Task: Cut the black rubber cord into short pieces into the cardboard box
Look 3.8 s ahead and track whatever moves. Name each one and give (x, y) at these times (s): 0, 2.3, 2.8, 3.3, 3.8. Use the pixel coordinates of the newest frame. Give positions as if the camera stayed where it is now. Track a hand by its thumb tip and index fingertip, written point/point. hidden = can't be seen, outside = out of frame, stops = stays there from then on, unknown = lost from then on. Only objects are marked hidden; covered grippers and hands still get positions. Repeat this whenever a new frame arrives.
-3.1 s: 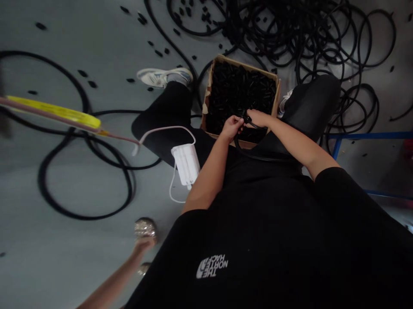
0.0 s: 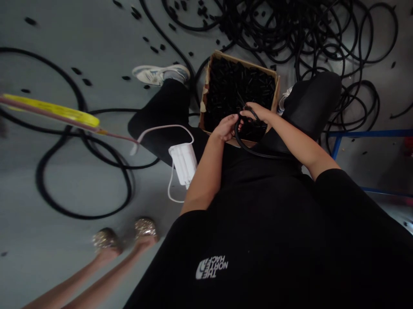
right hand: (240, 114)/(243, 114) (249, 112)/(250, 113) (248, 119)/(248, 115) stops

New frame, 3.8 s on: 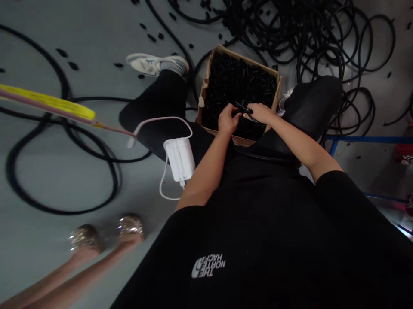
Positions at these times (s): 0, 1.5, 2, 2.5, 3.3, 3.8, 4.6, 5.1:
black scissors: (246, 111) (249, 112) (249, 113) (250, 112) (251, 112) (250, 112) (253, 100) (253, 98)
long black rubber cord: (232, 125) (232, 128) (231, 127) (232, 128) (230, 128) (231, 128) (235, 133) (236, 131)
left hand: (244, 113)/(236, 112) (245, 113)/(238, 112) (246, 110)/(235, 113) (248, 110)/(238, 112) (247, 110)/(237, 113) (250, 112)/(239, 113) (252, 119)/(248, 117) (250, 118)/(246, 115)
right hand: (246, 116)/(247, 114) (246, 117)/(247, 115) (248, 117)/(248, 113) (247, 116)/(248, 114) (249, 117)/(249, 113) (251, 118)/(251, 116) (246, 105)/(248, 106) (248, 103)/(248, 99)

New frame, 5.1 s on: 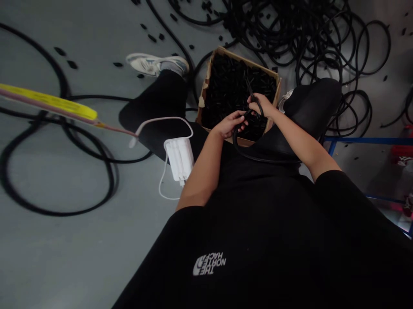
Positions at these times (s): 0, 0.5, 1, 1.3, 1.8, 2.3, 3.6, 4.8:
black scissors: (252, 99) (251, 105) (249, 112) (251, 115) (249, 114) (249, 106) (247, 112) (251, 109)
long black rubber cord: (236, 131) (227, 123) (231, 127) (232, 129) (231, 131) (239, 131) (230, 130) (229, 125)
left hand: (250, 119)/(245, 116) (235, 100)/(227, 107) (246, 109)/(236, 112) (250, 111)/(240, 115) (249, 111)/(240, 117) (250, 119)/(243, 115) (245, 107)/(236, 114) (240, 105)/(233, 110)
right hand: (248, 104)/(248, 100) (248, 113)/(248, 110) (252, 117)/(250, 116) (248, 120)/(249, 117) (250, 118)/(250, 118) (242, 113)/(246, 113) (250, 117)/(248, 116) (247, 114)/(246, 111)

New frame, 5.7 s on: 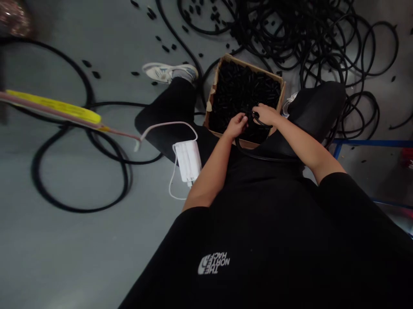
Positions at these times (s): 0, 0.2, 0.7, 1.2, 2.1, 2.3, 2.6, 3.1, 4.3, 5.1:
black scissors: (254, 115) (252, 114) (252, 115) (256, 116) (254, 117) (253, 117) (252, 117) (252, 115) (257, 105) outside
long black rubber cord: (237, 133) (236, 131) (235, 130) (236, 133) (238, 131) (236, 132) (236, 133) (237, 130) (242, 133) (236, 118)
right hand: (254, 120)/(252, 116) (254, 119)/(253, 117) (253, 120)/(252, 118) (257, 121)/(255, 121) (252, 121)/(253, 123) (253, 123)/(253, 119) (253, 121)/(253, 118) (251, 121)/(253, 120) (246, 108)/(252, 110) (306, 23)/(305, 28)

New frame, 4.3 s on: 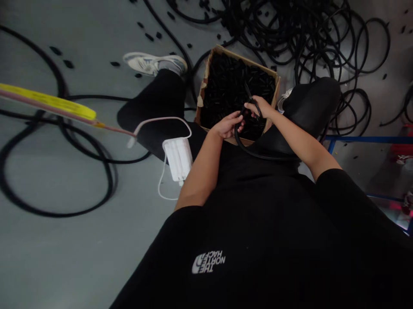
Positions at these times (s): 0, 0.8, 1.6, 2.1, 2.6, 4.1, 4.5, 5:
black scissors: (252, 101) outside (258, 113) (248, 138) (291, 148) (257, 105) (257, 110) (260, 110)
long black rubber cord: (236, 130) (230, 115) (231, 114) (219, 114) (210, 120) (232, 117) (232, 117) (235, 120)
left hand: (249, 117)/(244, 116) (246, 119)/(241, 113) (239, 103)/(235, 105) (217, 93)/(217, 101) unknown
right hand: (241, 105)/(247, 107) (302, 17)/(301, 23) (248, 118)/(252, 117) (246, 147)/(240, 139) (287, 160)/(285, 155) (258, 110)/(258, 112) (257, 117)/(259, 117) (253, 116)/(257, 116)

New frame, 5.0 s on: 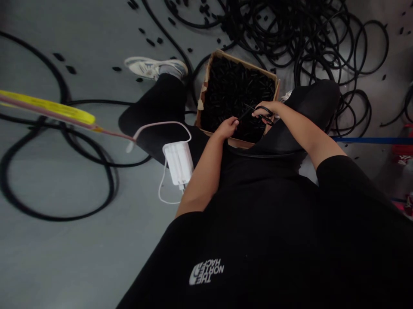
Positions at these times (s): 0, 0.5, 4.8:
black scissors: (259, 112) (258, 111) (250, 118)
right hand: (253, 118)/(257, 118) (252, 118)/(255, 118) (250, 126)/(250, 125)

